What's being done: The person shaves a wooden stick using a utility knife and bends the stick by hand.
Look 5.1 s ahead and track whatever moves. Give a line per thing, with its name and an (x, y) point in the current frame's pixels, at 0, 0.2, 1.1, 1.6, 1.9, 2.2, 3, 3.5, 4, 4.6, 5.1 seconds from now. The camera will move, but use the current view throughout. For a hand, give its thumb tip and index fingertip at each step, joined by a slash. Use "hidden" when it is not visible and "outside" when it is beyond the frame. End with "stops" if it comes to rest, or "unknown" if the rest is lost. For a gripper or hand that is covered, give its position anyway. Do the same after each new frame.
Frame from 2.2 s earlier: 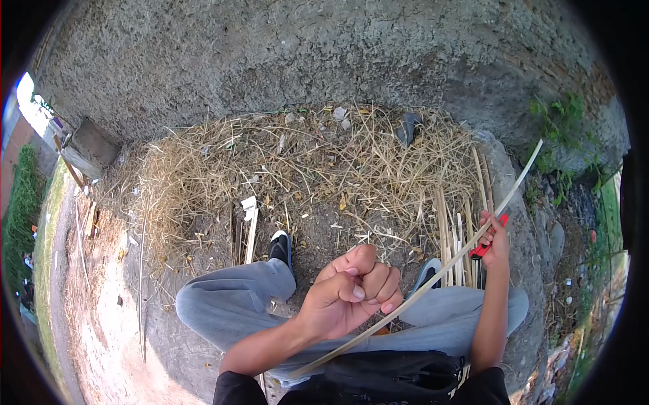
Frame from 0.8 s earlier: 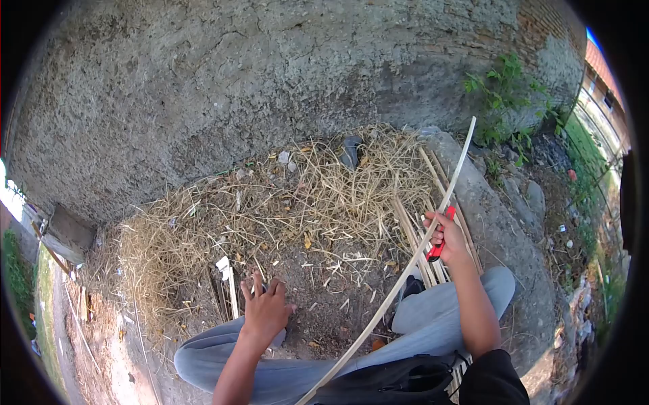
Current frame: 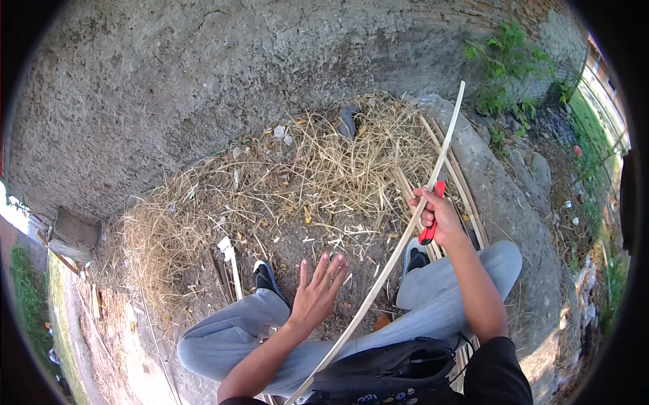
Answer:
long thin wooden stick: (393, 258) (392, 260) (391, 260) (394, 250) (390, 252) (390, 250) (382, 256) (375, 263) (376, 264) (356, 257) (367, 259)
red utility knife: (432, 215) (432, 215) (429, 217) (427, 217) (422, 219) (422, 219) (421, 221) (418, 221) (418, 221) (389, 248) (406, 226)
left hand: (334, 288)/(345, 266) (333, 288)/(345, 266) (334, 293)/(335, 273) (356, 296)/(363, 295) (361, 310)/(367, 306) (363, 310)/(367, 305) (358, 310)/(358, 295) (359, 312)/(364, 283) (357, 311)/(362, 283) (346, 286)/(353, 280) (344, 309)/(352, 306)
right hand: (425, 190)/(415, 193) (424, 190)/(414, 193) (420, 192)/(411, 196) (416, 199)/(408, 197) (410, 202)/(404, 199) (410, 205)/(401, 202) (404, 207)/(404, 208) (402, 208)/(400, 208) (402, 209)/(399, 208) (369, 239)/(370, 241) (392, 211)/(390, 214)

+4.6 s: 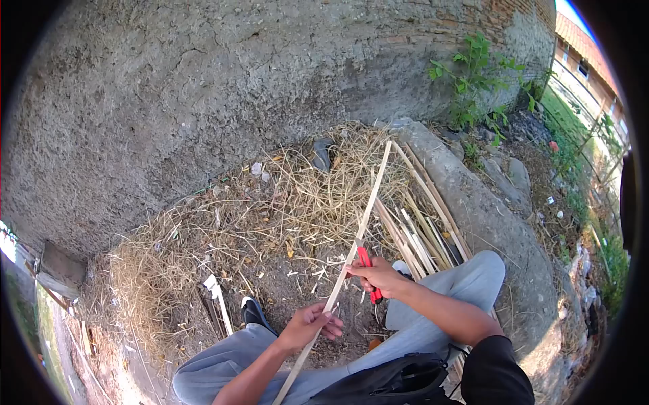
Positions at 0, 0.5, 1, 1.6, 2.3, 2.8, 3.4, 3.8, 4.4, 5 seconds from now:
long thin wooden stick: (338, 287) (349, 287) (344, 287) (327, 291) (323, 292) (321, 299) (322, 298) (321, 304) (324, 303) (343, 306)
red utility knife: (369, 274) (384, 252) (378, 258) (363, 246) (349, 258) (348, 263) (347, 262) (349, 261) (351, 261) (410, 204)
left hand: (331, 314)/(337, 308) (332, 337)/(340, 332) (337, 317)/(344, 312) (324, 312)/(337, 316) (315, 321)/(326, 322) (317, 340)/(310, 303) (318, 342)/(318, 305) (320, 324)/(319, 315) (317, 324)/(327, 329) (326, 343)/(332, 347)
right hand: (349, 268)/(350, 270) (368, 239)/(367, 242) (361, 245)/(360, 248) (363, 249)/(361, 236) (349, 263)/(355, 260) (347, 268)/(351, 262) (347, 268)/(352, 261) (349, 267)/(353, 261) (348, 266)/(351, 261) (405, 207)/(409, 209)

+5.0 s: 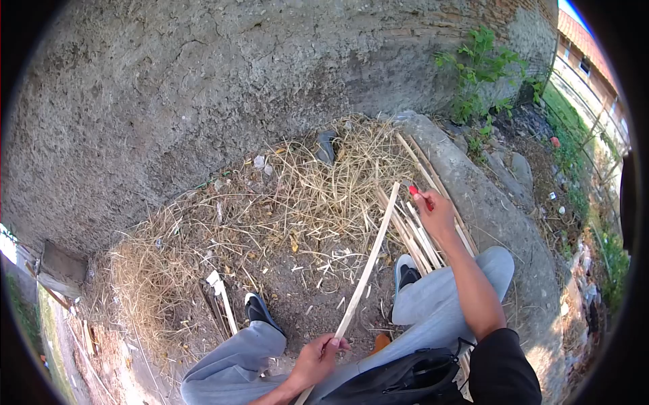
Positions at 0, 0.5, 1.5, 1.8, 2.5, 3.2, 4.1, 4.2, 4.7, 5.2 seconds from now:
long thin wooden stick: (354, 303) (343, 303) (335, 296) (335, 299) (334, 301) (340, 304) (329, 299) (329, 301) (336, 303) (323, 296)
red utility knife: (420, 197) (387, 232) (372, 240) (372, 241) (361, 262) (376, 242) (374, 244) (369, 249) (371, 245) (399, 215)
left hand: (337, 341)/(343, 345) (332, 337)/(329, 316) (332, 305)/(343, 310) (332, 309)/(341, 318) (333, 313)/(340, 325) (333, 326)/(339, 333) (321, 319)/(329, 331) (322, 319)/(330, 331) (330, 328)/(334, 340) (316, 320)/(321, 332)
right hand: (415, 200)/(419, 203) (377, 233)/(379, 227) (374, 241)/(372, 230) (370, 245)/(370, 234) (360, 265)/(365, 256) (374, 246)/(376, 237) (368, 245)/(369, 237) (365, 252)/(366, 243) (368, 248)/(370, 239) (398, 213)/(400, 218)

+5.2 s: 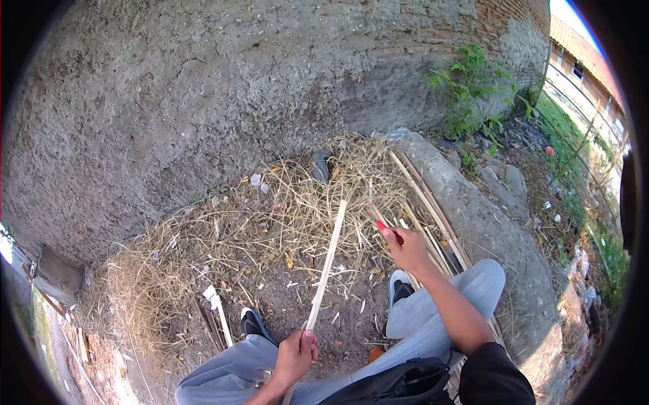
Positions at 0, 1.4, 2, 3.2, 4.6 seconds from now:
long thin wooden stick: (315, 309) (317, 323) (323, 318) (335, 323) (308, 319)
red utility knife: (388, 232) (382, 236) (378, 240) (377, 240) (405, 213)
left hand: (309, 332)/(314, 343) (308, 356)/(303, 324) (321, 339)/(318, 329) (325, 344)/(328, 350) (303, 338)/(306, 347)
right hand: (387, 230)/(389, 234) (378, 237)/(382, 239) (374, 240)/(378, 242) (375, 242)/(383, 243) (403, 213)/(407, 222)

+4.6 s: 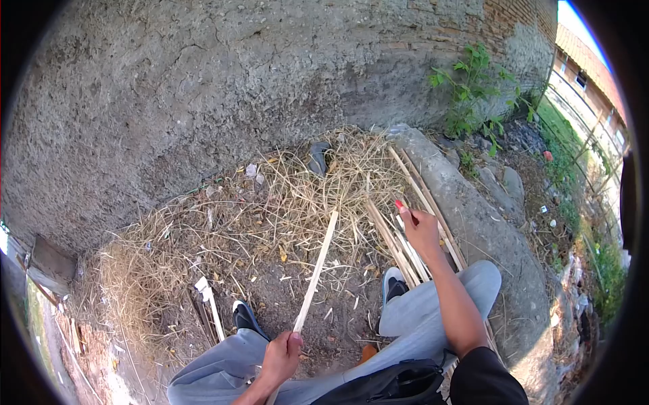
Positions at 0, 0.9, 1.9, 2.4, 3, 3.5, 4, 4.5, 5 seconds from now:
long thin wooden stick: (302, 316) (309, 315) (317, 317) (310, 315) (315, 320) (313, 318) (316, 325) (315, 319) (324, 331)
red utility knife: (405, 211) (403, 216) (351, 266) (342, 280) (347, 266) (353, 265) (352, 255) (366, 247) (371, 238)
left hand: (296, 336)/(299, 345) (306, 338)/(308, 347) (310, 335)/(311, 344) (306, 328)/(309, 337) (314, 335)/(315, 343) (310, 332)/(313, 341) (314, 342)/(316, 350) (309, 336)/(312, 346) (319, 354)/(319, 361)
right hand: (402, 210)/(407, 220) (401, 214)/(404, 225) (348, 268)/(354, 263) (339, 287)/(346, 279) (344, 268)/(352, 268) (351, 266)/(357, 266) (350, 257)/(357, 258) (362, 248)/(365, 251) (370, 240)/(375, 241)

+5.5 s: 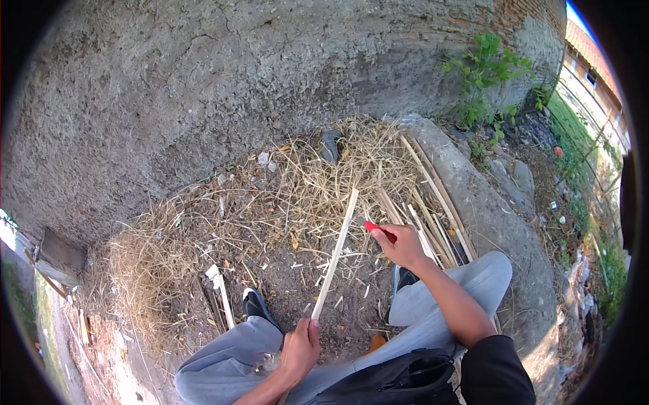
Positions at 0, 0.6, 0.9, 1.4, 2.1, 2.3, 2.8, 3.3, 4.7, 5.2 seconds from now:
long thin wooden stick: (319, 304) (324, 302) (325, 310) (327, 305) (324, 316) (325, 318) (330, 313) (309, 304) (325, 320) (325, 320)
red utility knife: (378, 231) (380, 229) (380, 230) (378, 235) (371, 239) (372, 239) (382, 232) (372, 225) (360, 245) (360, 245)
left hand: (315, 324)/(313, 330) (321, 333)/(317, 304) (324, 331)/(318, 306) (322, 323)/(319, 319) (321, 326)/(323, 328) (322, 325)/(324, 330) (323, 330)/(325, 337) (304, 319)/(310, 325) (329, 332)/(325, 327) (330, 333)/(321, 319)
right hand: (376, 231)/(378, 230) (376, 230)/(379, 231) (375, 233)/(379, 232) (373, 237)/(377, 235) (367, 240)/(374, 240) (368, 241)/(374, 242) (385, 231)/(392, 234) (372, 223)/(369, 239) (351, 259)/(357, 257) (351, 259)/(357, 256)

